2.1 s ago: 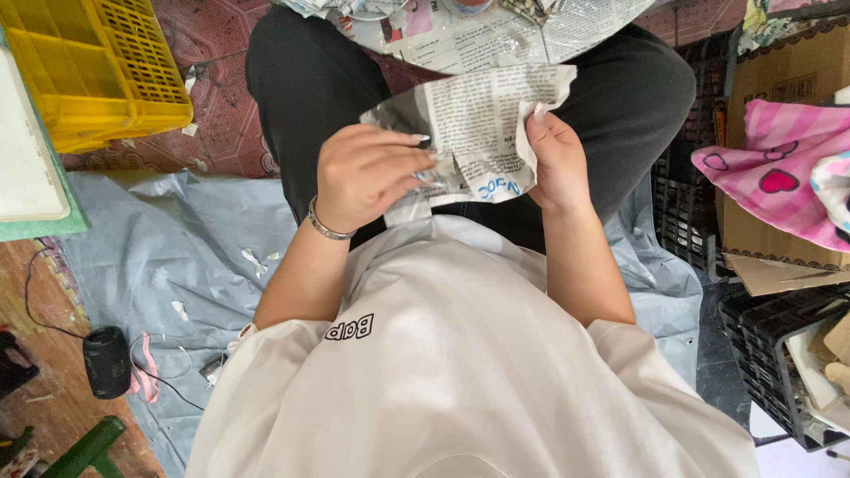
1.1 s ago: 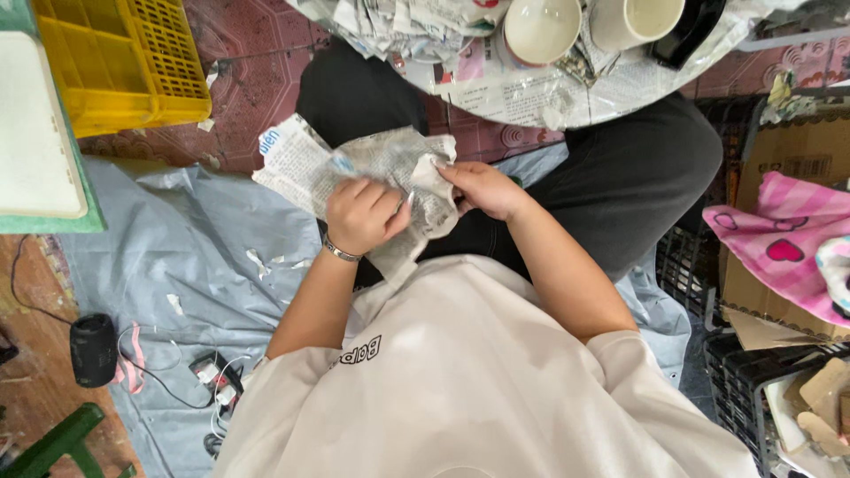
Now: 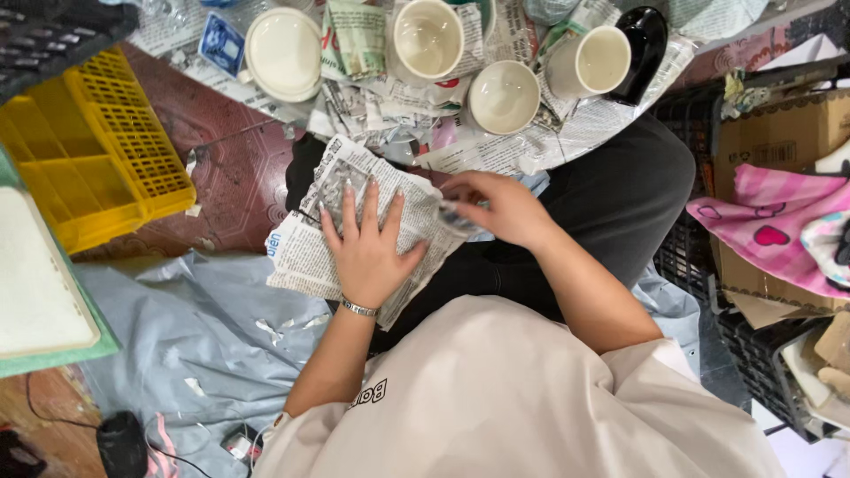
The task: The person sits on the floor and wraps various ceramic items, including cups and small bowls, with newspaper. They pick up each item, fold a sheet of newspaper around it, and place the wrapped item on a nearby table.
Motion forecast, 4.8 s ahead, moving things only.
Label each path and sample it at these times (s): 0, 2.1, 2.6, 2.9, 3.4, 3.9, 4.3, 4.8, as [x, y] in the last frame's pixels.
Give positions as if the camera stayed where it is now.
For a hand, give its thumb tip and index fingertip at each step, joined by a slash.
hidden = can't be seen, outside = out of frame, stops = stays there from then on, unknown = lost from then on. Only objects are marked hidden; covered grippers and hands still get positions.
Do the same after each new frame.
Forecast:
newspaper sheet: [369, 232] [362, 225] [361, 227] [369, 220] [354, 240] [365, 252] [390, 249] [370, 243]
small white dish with painted pattern: hidden hidden hidden hidden [371, 247] [403, 267] [407, 271] [382, 251]
left hand: [423, 242]/[400, 195] [417, 226]/[395, 198] [400, 230]/[394, 200] [442, 246]/[400, 187] [428, 278]/[426, 262] [418, 300]/[396, 277] [431, 299]/[392, 248] [415, 273]/[363, 240]

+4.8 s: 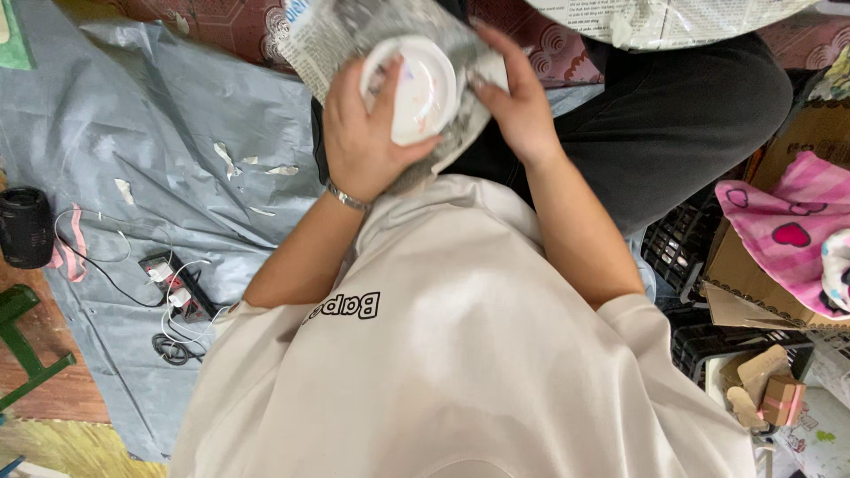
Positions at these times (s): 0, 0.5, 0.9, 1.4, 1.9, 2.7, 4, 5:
newspaper sheet: [396, 80] [414, 72] [409, 75] [410, 81] [412, 91] [411, 86] [399, 54] [385, 51]
small white dish with painted pattern: [409, 90] [404, 62] [398, 62] [402, 62] [405, 64] [408, 63] [403, 46] [402, 49]
left hand: [433, 139]/[395, 59] [428, 122]/[394, 29] [429, 129]/[404, 27] [419, 133]/[425, 60] [401, 88]/[420, 62] [406, 89]/[424, 42] [417, 76]/[437, 61] [351, 85]/[315, 49]
right hand: [474, 90]/[485, 28] [510, 61]/[495, 38] [469, 91]/[455, 56] [476, 106]/[458, 81] [456, 108]/[443, 91] [430, 77]/[464, 27] [445, 77]/[453, 65] [421, 76]/[441, 54]

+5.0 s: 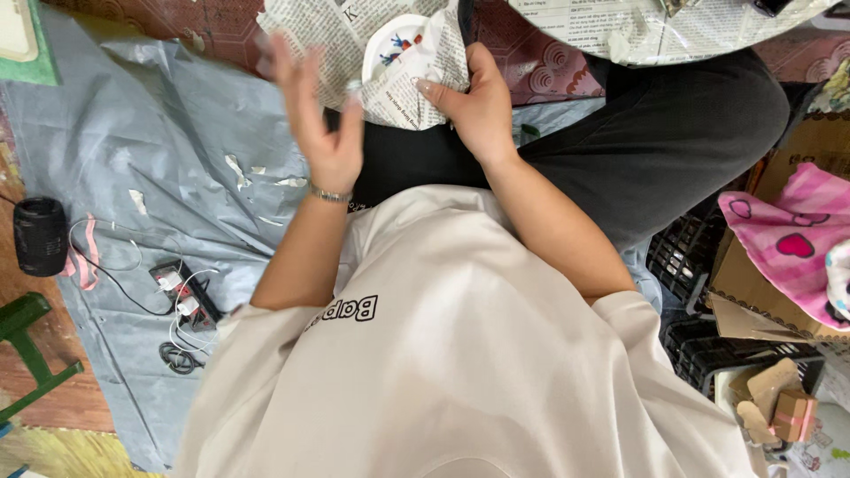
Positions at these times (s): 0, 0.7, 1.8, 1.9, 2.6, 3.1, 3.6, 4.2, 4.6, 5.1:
newspaper sheet: [385, 60] [395, 56] [420, 54] [420, 56] [419, 62] [413, 65] [415, 78] [422, 75] stops
left hand: [352, 93]/[318, 58] [384, 100]/[375, 61] [438, 134]/[427, 62] [438, 133]/[426, 62] [438, 132]/[426, 82] [414, 66]/outside [406, 118]/[419, 37] [418, 109]/[422, 69] [397, 114]/[382, 13] [390, 104]/[371, 8]
right hand: [420, 84]/[440, 63] [421, 83]/[441, 73] [434, 37]/[437, 9] [433, 40]/[434, 14] [425, 112]/[430, 42] [423, 113]/[424, 53] [429, 118]/[424, 57] [446, 146]/[443, 67] [443, 121]/[412, 82] [433, 115]/[399, 77]

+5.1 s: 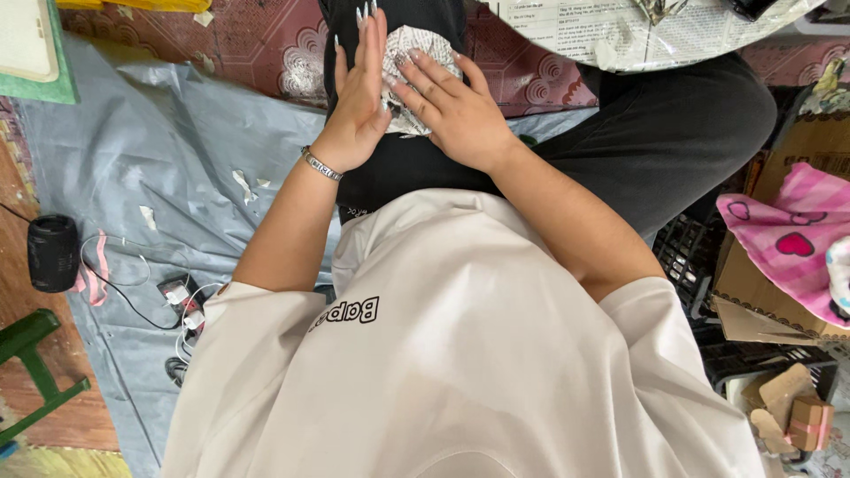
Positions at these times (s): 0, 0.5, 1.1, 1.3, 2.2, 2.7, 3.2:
newspaper sheet: [417, 80] [413, 81] [415, 80] [414, 79] [411, 89] [411, 93] [423, 96]
left hand: [385, 112]/[365, 23] [380, 121]/[383, 44] [397, 90]/[410, 48] [393, 80]/[401, 30] [404, 90]/[407, 76] [407, 116]/[411, 82] [433, 95]/[414, 41]
right hand: [428, 123]/[394, 87] [430, 125]/[393, 88] [422, 126]/[402, 94] [420, 129]/[400, 89] [419, 150]/[405, 102] [423, 141]/[413, 115] [419, 148]/[416, 120]

